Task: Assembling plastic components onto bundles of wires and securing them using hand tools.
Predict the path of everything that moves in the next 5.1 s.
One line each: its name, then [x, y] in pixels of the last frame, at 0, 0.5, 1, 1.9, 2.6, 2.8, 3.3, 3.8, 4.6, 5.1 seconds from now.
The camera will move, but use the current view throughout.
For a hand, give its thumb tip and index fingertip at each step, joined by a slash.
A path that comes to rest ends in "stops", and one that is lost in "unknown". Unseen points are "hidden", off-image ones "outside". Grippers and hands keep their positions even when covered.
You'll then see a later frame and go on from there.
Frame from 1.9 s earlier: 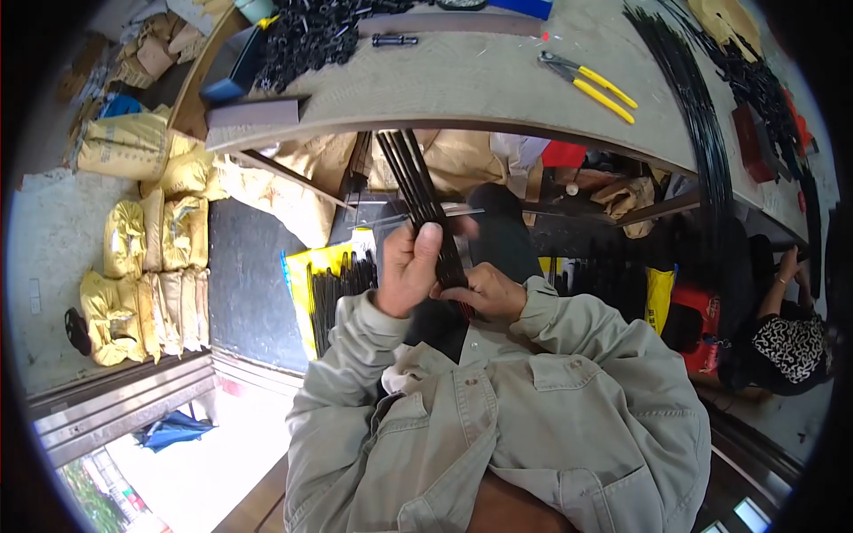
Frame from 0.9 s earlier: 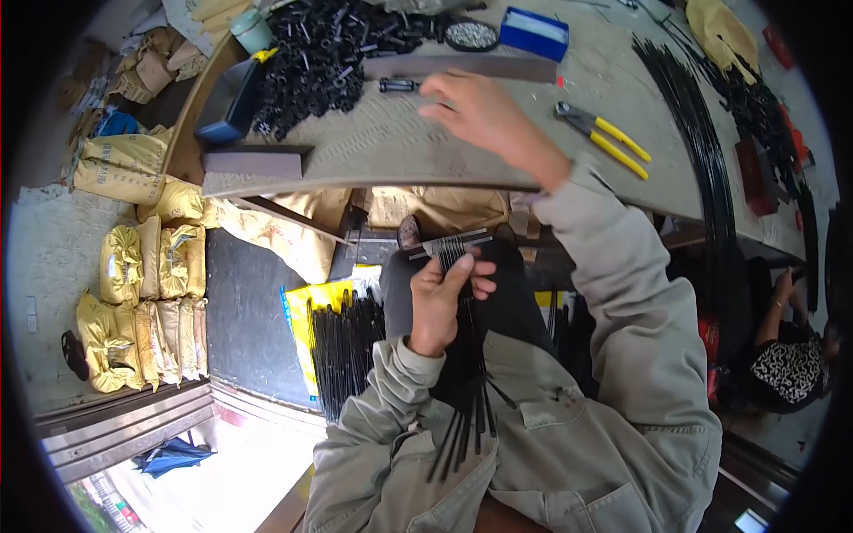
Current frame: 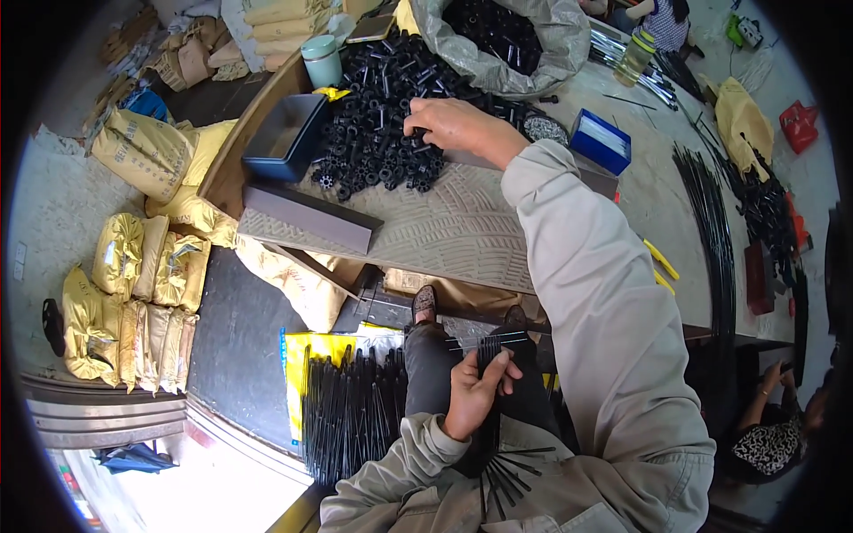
bundle of black umbrella ribs threaded with wire: [488, 413] [492, 415] [491, 414] [539, 451] [540, 447] [540, 447] [536, 442] [533, 440] [536, 441] [528, 440]
long black plastic runner sleeve: [522, 168] [514, 149] [505, 130] [583, 346] [565, 349] [560, 347] [546, 345] [539, 346] [538, 350] [581, 360]
short black plastic notched hub: hidden [421, 121] [467, 140] [548, 366] [537, 376] [535, 373] [529, 375] [525, 378] [524, 381] [509, 369]
left hand: [504, 354]/[510, 356] [509, 354]/[515, 356] [483, 350]/[495, 351] [535, 407]/[527, 388] [537, 412]/[524, 384] [536, 408]/[524, 382] [536, 392]/[526, 372] [535, 389]/[526, 370] [534, 395]/[521, 371] [518, 394]/[510, 372]
right hand: [424, 134]/[412, 131] [430, 126]/[416, 126] [479, 147]/[474, 134] [546, 369]/[538, 354] [529, 376]/[531, 358] [523, 373]/[530, 357] [511, 368]/[536, 350] [504, 375]/[531, 355] [505, 384]/[537, 357] [560, 350]/[551, 354]

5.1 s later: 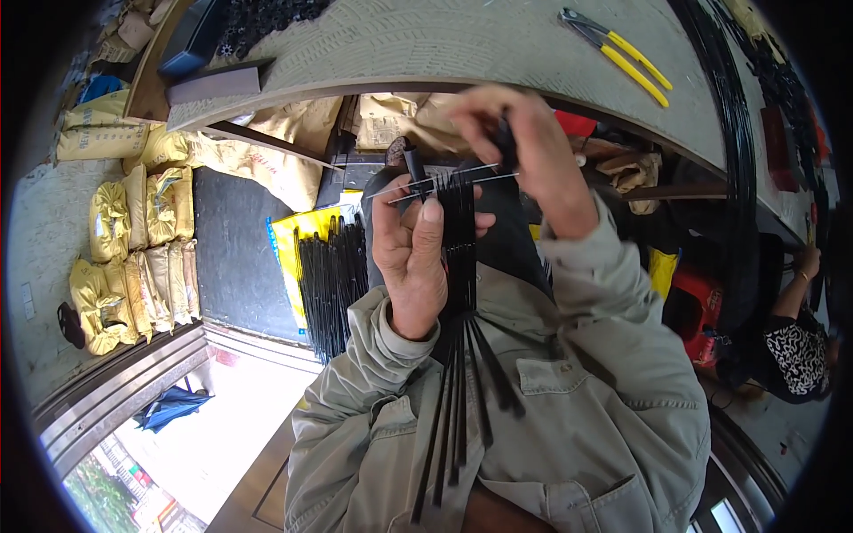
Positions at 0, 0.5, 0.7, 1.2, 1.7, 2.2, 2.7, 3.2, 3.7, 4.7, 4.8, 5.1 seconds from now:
long black plastic runner sleeve: [505, 140] [511, 197] [519, 194] [487, 208] [471, 228] [472, 235] [474, 218] [477, 139] [443, 133] [432, 142] [427, 144] [400, 152]
short black plastic notched hub: [416, 171] [410, 172] [403, 176] [398, 178] [385, 187] [382, 189] [391, 192] [469, 189] [450, 187] [432, 196] [430, 197] [413, 202]
left hand: [431, 203]/[423, 178] [423, 204]/[408, 181] [418, 208]/[402, 185] [408, 211]/[390, 190] [390, 218]/[385, 199] [381, 217]/[384, 187] [389, 223]/[396, 192] [455, 213]/[455, 192] [447, 207]/[446, 187] [430, 209]/[431, 177] [423, 210]/[425, 180] [409, 215]/[408, 182]
right hand: [472, 130]/[468, 143] [474, 189]/[469, 157] [469, 190]/[458, 161] [430, 219]/[428, 200] [418, 229]/[419, 207] [418, 234]/[423, 218] [425, 234]/[419, 212] [450, 130]/[418, 104] [440, 159]/[398, 89] [432, 183]/[407, 72] [433, 195]/[429, 76] [426, 217]/[468, 136]

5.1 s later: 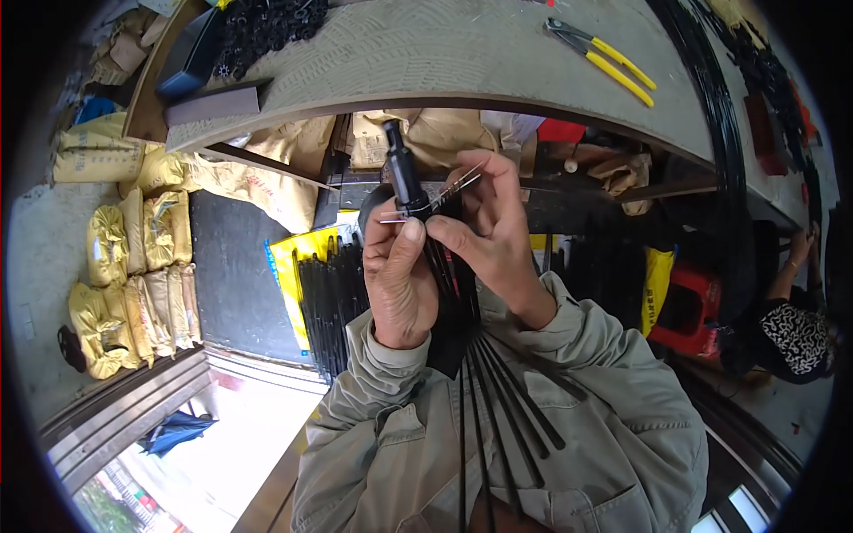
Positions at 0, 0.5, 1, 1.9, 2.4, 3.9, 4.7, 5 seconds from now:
bundle of black umbrella ribs threaded with wire: [454, 286] [443, 284] [433, 287] [331, 259] [292, 279] [297, 282] [296, 285] [298, 291]
long black plastic runner sleeve: [403, 167] [374, 175] [345, 186] [359, 193] [278, 235] [275, 248] [281, 258] [280, 268]
short black plastic notched hub: [417, 215] [395, 219] [374, 229] hidden hidden hidden hidden hidden
left hand: [414, 226]/[410, 196] [380, 234]/[391, 199] [362, 236]/[374, 190] [379, 249]/[348, 200] [307, 267]/[292, 243] [301, 279]/[294, 245] [297, 287]/[306, 249] [294, 301]/[312, 251]
right hand: [430, 227]/[467, 149] [425, 230]/[426, 197] [406, 243]/[404, 235] [403, 247]/[408, 224] [345, 261]/[347, 246] [341, 274]/[349, 262] [350, 284]/[354, 268] [351, 289]/[348, 272]

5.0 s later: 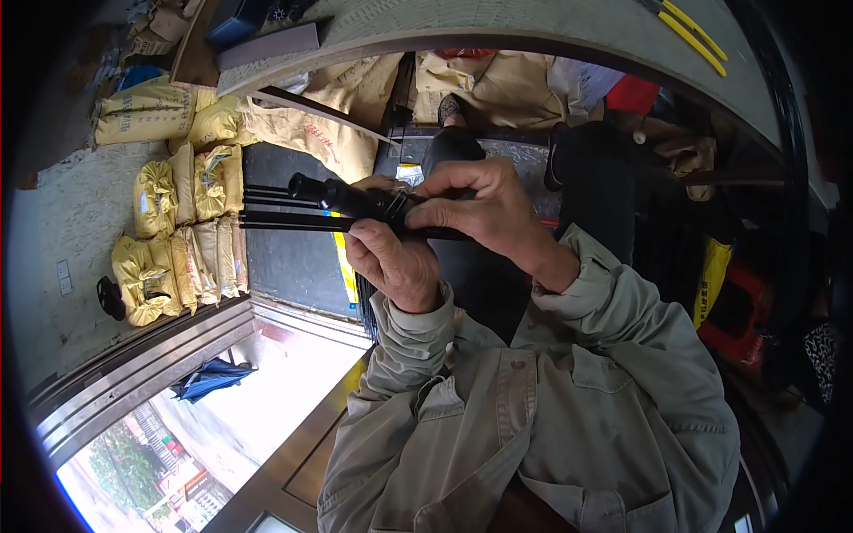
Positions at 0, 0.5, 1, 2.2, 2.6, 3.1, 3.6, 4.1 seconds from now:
bundle of black umbrella ribs threaded with wire: [353, 221] [354, 247] [370, 263] [473, 229] [464, 247] [429, 227] [477, 239] [454, 207]
long black plastic runner sleeve: [336, 196] [339, 225] [355, 236] [498, 224] [487, 239] [456, 228] [501, 243] [478, 204]
yellow-handled end-cutting pliers: [680, 23] [680, 23] [680, 23] [625, 113] [555, 147] [588, 178] [608, 172] [602, 184]
left hand: [349, 230]/[373, 181] [366, 260]/[403, 210] [395, 272]/[410, 214] [518, 224]/[506, 207] [508, 234]/[507, 219] [507, 232]/[496, 222] [526, 246]/[517, 225] [510, 218]/[498, 201]
right hand: [413, 223]/[411, 205] [421, 238]/[438, 215] [429, 248]/[431, 202] [608, 177]/[608, 157] [529, 219]/[534, 195] [589, 178]/[589, 157] [605, 149]/[606, 127] [590, 157]/[584, 146]

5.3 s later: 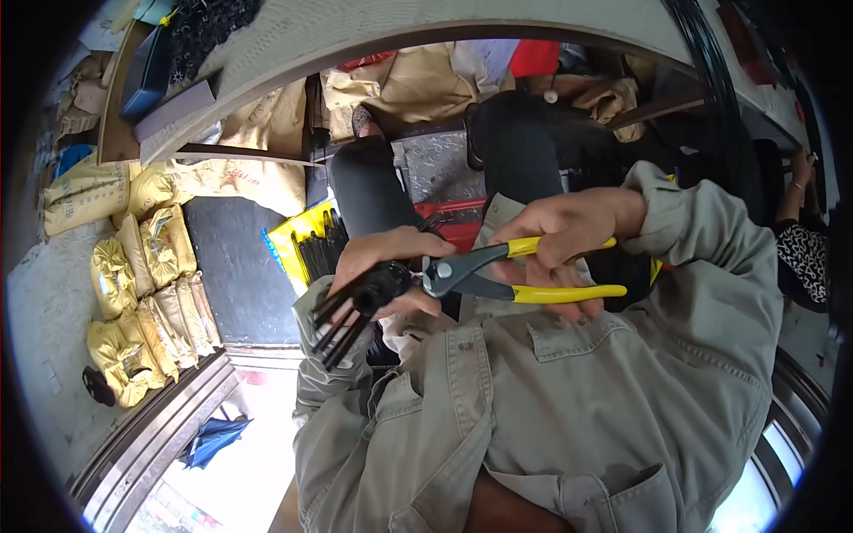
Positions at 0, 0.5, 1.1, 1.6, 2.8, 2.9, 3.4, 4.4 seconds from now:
bundle of black umbrella ribs threaded with wire: [353, 309] [333, 322] [324, 299] [348, 285] [307, 276] [302, 282] [311, 269] [274, 276]
long black plastic runner sleeve: [381, 286] [359, 294] [349, 271] [367, 257] [304, 254] [297, 262] [314, 247] [278, 257]
yellow-handled end-cutting pliers: [513, 270] [503, 260] [477, 235] [470, 195] [364, 162] [346, 167] [353, 162] [411, 203]
left hand: [445, 315]/[444, 243] [424, 322]/[417, 244] [432, 290]/[409, 218] [432, 275]/[392, 199] [385, 223]/[305, 172] [374, 228]/[295, 180] [372, 222]/[308, 182] [360, 236]/[302, 174]
right hand: [542, 288]/[515, 264] [535, 262]/[478, 244] [542, 259]/[493, 222] [515, 173]/[484, 156] [391, 226]/[362, 184] [371, 249]/[347, 196] [374, 218]/[373, 188] [453, 208]/[421, 183]

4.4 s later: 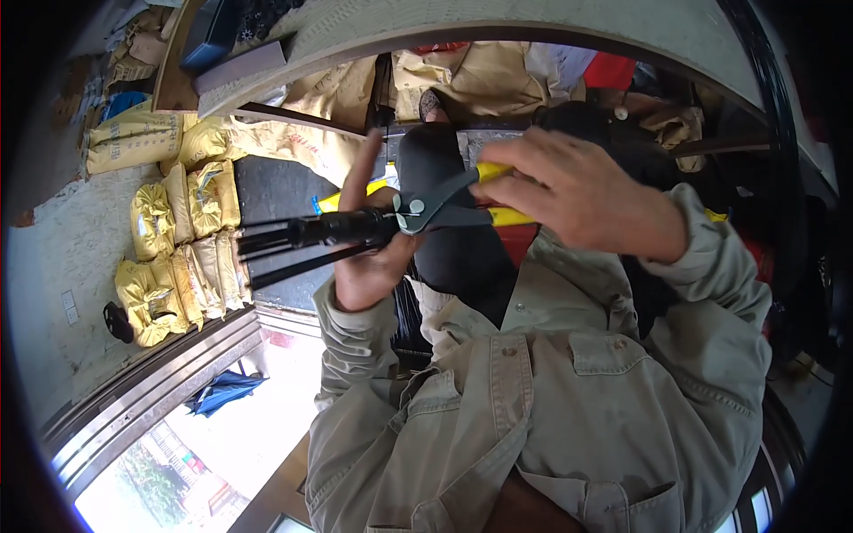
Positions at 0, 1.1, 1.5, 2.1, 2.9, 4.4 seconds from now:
bundle of black umbrella ribs threaded with wire: [327, 248] [335, 228] [341, 210] [320, 172] [362, 172] [340, 189]
long black plastic runner sleeve: [333, 229] [348, 208] [365, 170] [344, 147] [322, 153] [377, 141]
yellow-handled end-cutting pliers: [480, 196] [478, 169] [504, 179] [473, 179] [481, 37] [455, 12]
left hand: [422, 221]/[370, 148] [415, 227]/[406, 174] [329, 209]/[417, 155] [323, 183]/[406, 151] [312, 169]/[380, 131] [324, 191]/[415, 136]
right hand: [521, 209]/[494, 178] [535, 160]/[515, 136] [537, 205]/[528, 177] [493, 211]/[495, 198] [491, 68]/[497, 59] [431, 139]/[432, 130]

